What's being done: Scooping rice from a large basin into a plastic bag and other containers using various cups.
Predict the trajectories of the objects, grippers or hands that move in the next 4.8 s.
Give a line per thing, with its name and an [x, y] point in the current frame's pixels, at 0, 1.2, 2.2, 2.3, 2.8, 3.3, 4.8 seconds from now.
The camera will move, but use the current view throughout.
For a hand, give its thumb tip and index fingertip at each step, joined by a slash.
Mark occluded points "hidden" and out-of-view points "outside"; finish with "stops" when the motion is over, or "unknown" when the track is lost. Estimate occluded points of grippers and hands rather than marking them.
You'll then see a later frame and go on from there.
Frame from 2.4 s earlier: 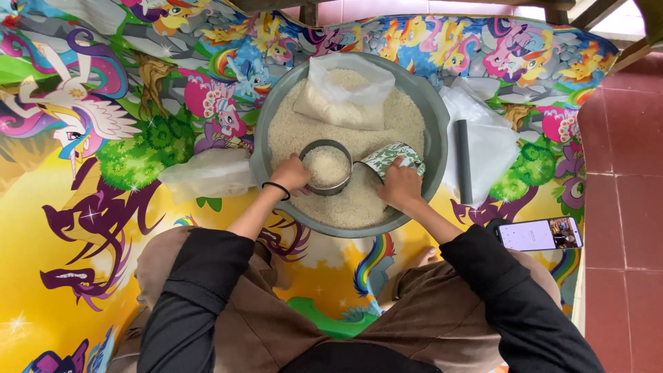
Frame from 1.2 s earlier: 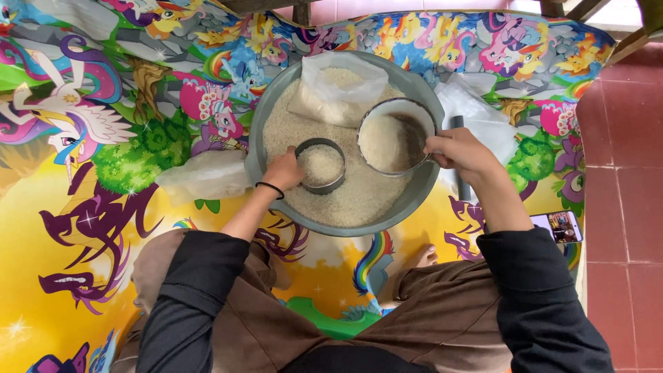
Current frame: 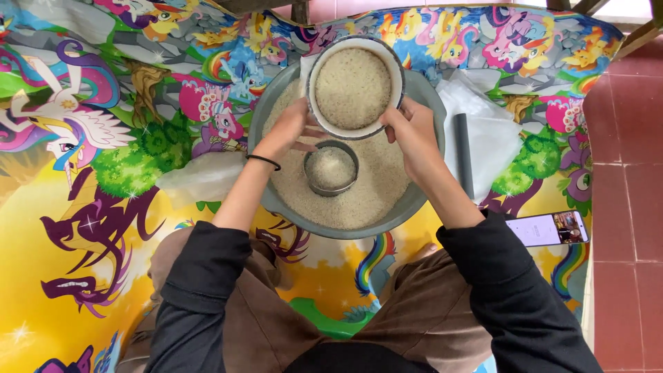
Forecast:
green and white marbled enamel mug: [355, 87] [347, 89] [339, 78] [338, 77] [341, 73] [340, 70] [339, 68]
left hand: [311, 94]/[319, 103] [319, 74]/[311, 50] [320, 86]/[297, 48] [320, 85]/[297, 45] [321, 88]/[297, 41] [324, 91]/[295, 37] [324, 92]/[294, 35]
right hand: [379, 116]/[387, 121] [393, 81]/[370, 107] [374, 93]/[381, 65] [372, 93]/[379, 62] [375, 96]/[384, 61] stops

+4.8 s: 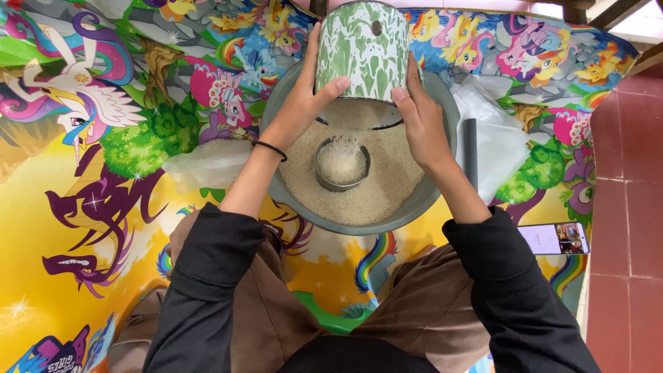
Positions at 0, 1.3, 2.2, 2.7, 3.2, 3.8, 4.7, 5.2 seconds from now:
left hand: [345, 83]/[319, 23] [346, 84]/[318, 21] [348, 86]/[318, 22] [349, 87]/[319, 22] [349, 88]/[318, 22] [349, 91]/[319, 22] [349, 100]/[320, 26] [349, 99]/[317, 25]

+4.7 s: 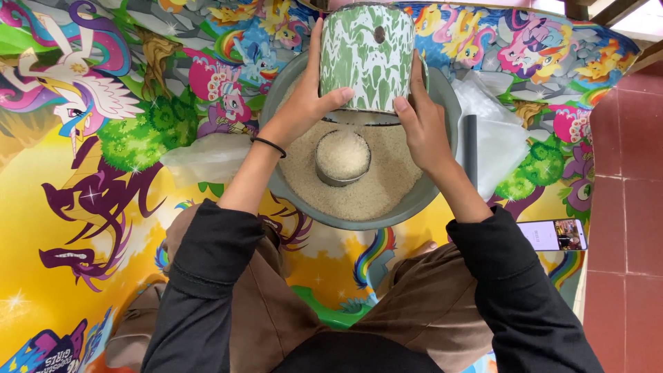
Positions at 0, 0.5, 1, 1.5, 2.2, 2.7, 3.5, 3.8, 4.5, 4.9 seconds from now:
green and white marbled enamel mug: [367, 61] [366, 63] [367, 64] [361, 82] [366, 88] [369, 78] [356, 85] [365, 91] stops
left hand: [350, 96]/[321, 20] [351, 96]/[319, 19] [350, 98]/[320, 20] [348, 115]/[315, 38] [352, 123]/[321, 45] [357, 113]/[323, 34] [338, 120]/[311, 37] [348, 123]/[320, 44] [342, 114]/[316, 23] [343, 117]/[318, 29]
right hand: [397, 99]/[417, 53] [396, 99]/[415, 53] [395, 102]/[415, 55] [389, 118]/[407, 71] [392, 124]/[413, 74] [395, 114]/[417, 64] [379, 122]/[406, 69] [384, 128]/[413, 75] [375, 124]/[411, 68] [376, 127]/[412, 71]

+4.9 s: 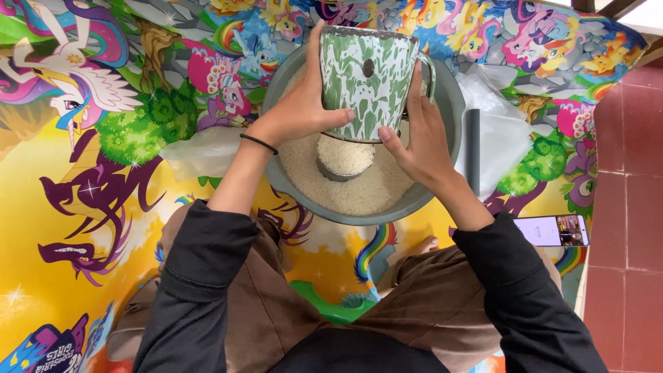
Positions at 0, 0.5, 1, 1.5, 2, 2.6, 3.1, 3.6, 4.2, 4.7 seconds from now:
green and white marbled enamel mug: [367, 84] [377, 67] [497, 59] [520, 144] [459, 188] [466, 162] stops
gray plastic pipe: [472, 152] [472, 152] [472, 152] [472, 152] [472, 152] [480, 120] [482, 111] [533, 88] [447, 39] [352, 77]
left hand: [346, 114]/[321, 23] [358, 78]/[329, 28] [370, 93]/[363, 51] [333, 108]/[335, 90] [310, 115]/[311, 104] [334, 120]/[334, 110] [329, 115]/[330, 105] [329, 113]/[330, 100] [324, 98]/[320, 31] [294, 95]/[292, 71]
right hand: [380, 125]/[418, 68] [417, 114]/[429, 53] [509, 84]/[504, 86] [536, 156]/[534, 158] [457, 207]/[459, 211] [471, 174]/[472, 183] [464, 170]/[470, 177] [504, 146]/[517, 146] [457, 103]/[468, 80] [396, 121]/[397, 98]

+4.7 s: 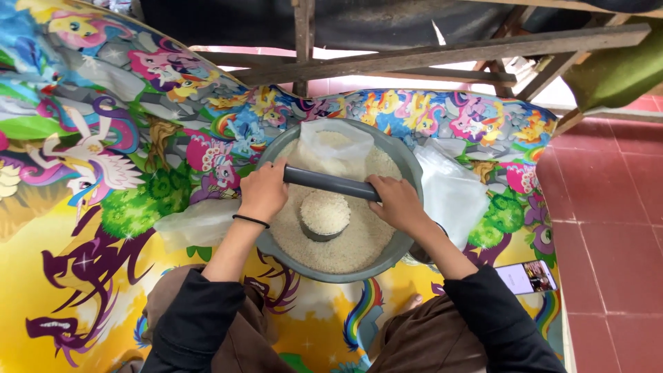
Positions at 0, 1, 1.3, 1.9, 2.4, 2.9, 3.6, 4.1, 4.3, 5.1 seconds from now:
left hand: [284, 184]/[282, 165] [287, 187]/[284, 169] [290, 186]/[289, 172] [292, 187]/[292, 173] [290, 193]/[293, 175] [292, 193]/[296, 176] [295, 193]/[298, 179] stops
right hand: [371, 202]/[369, 184] [370, 187]/[370, 171] [369, 185]/[367, 167] [366, 192]/[368, 176] [367, 192]/[370, 179] [368, 193]/[368, 179] stops

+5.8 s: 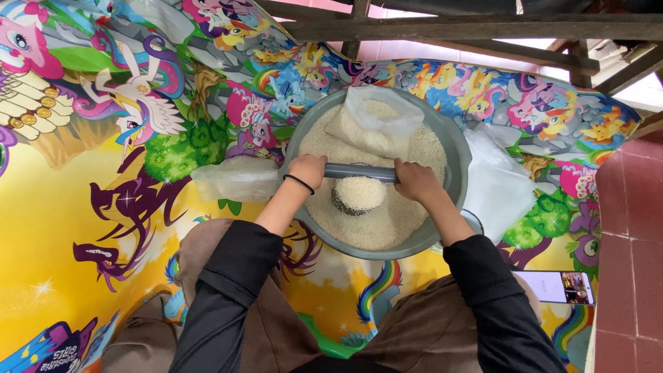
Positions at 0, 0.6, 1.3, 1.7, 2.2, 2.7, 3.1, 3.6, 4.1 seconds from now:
left hand: [318, 168]/[323, 156] [315, 173]/[322, 159] [314, 179]/[319, 165] [313, 177]/[318, 166] [313, 178]/[316, 166] [313, 187]/[313, 171] [308, 188]/[312, 171] stops
right hand: [399, 184]/[400, 167] [400, 187]/[399, 165] [397, 192]/[395, 175] [397, 195]/[396, 182] [398, 193]/[397, 178] [398, 188]/[398, 172] stops

